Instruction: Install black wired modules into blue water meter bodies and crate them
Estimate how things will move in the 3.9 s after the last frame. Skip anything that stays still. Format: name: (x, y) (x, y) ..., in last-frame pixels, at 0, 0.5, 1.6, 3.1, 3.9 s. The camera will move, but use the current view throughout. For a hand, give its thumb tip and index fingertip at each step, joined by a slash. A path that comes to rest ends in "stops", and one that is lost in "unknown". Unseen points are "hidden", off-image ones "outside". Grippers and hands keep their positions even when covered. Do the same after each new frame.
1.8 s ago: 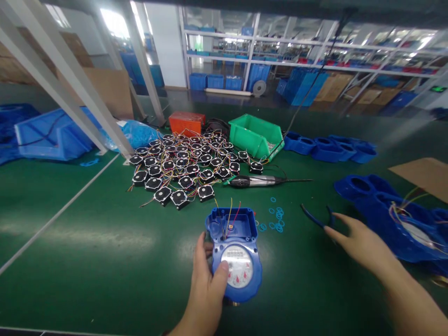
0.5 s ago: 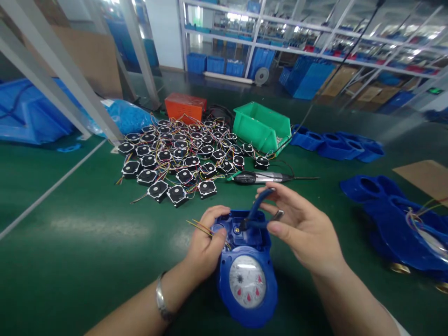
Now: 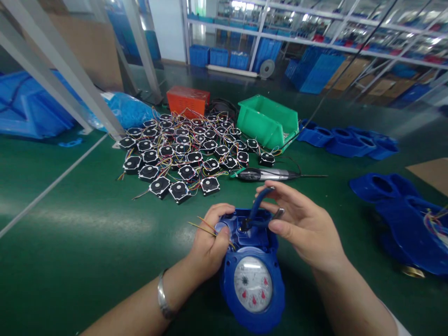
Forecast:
blue-handled pliers: (257, 214) (256, 213) (351, 220) stops
black wired module: (210, 186) (210, 186) (210, 186) (232, 182) (235, 179)
left hand: (225, 225)/(234, 211) (226, 224)/(234, 212) (225, 225)/(233, 210) (226, 222)/(223, 186) (225, 225)/(223, 192)
right hand: (268, 223)/(268, 183) (265, 222)/(262, 183) (220, 196)/(210, 182) (234, 191)/(229, 176) (237, 190)/(233, 177)

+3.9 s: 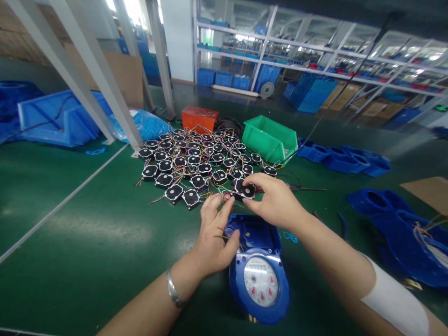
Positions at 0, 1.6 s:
black wired module: (244, 189) (258, 234)
left hand: (236, 229)/(236, 198) (236, 241)/(245, 238)
right hand: (246, 198)/(242, 187) (266, 241)/(255, 242)

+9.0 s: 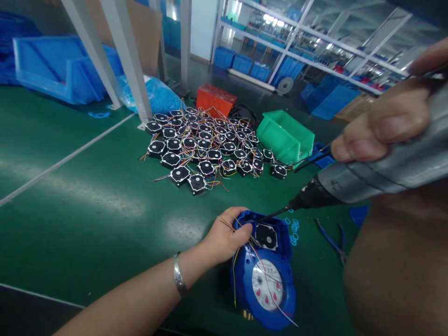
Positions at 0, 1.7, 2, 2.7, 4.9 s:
electric screwdriver: hidden hidden hidden (299, 157) (266, 179)

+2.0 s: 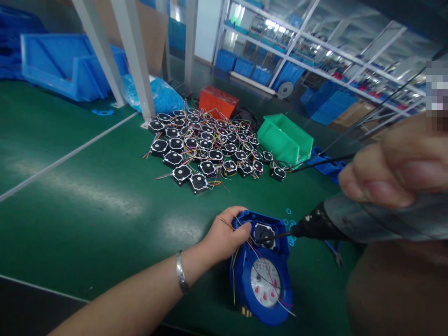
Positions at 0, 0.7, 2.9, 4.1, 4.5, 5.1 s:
electric screwdriver: hidden (297, 160) (265, 181) (265, 181) hidden hidden
blue water meter with wired module: hidden hidden (416, 291) (404, 305) hidden outside

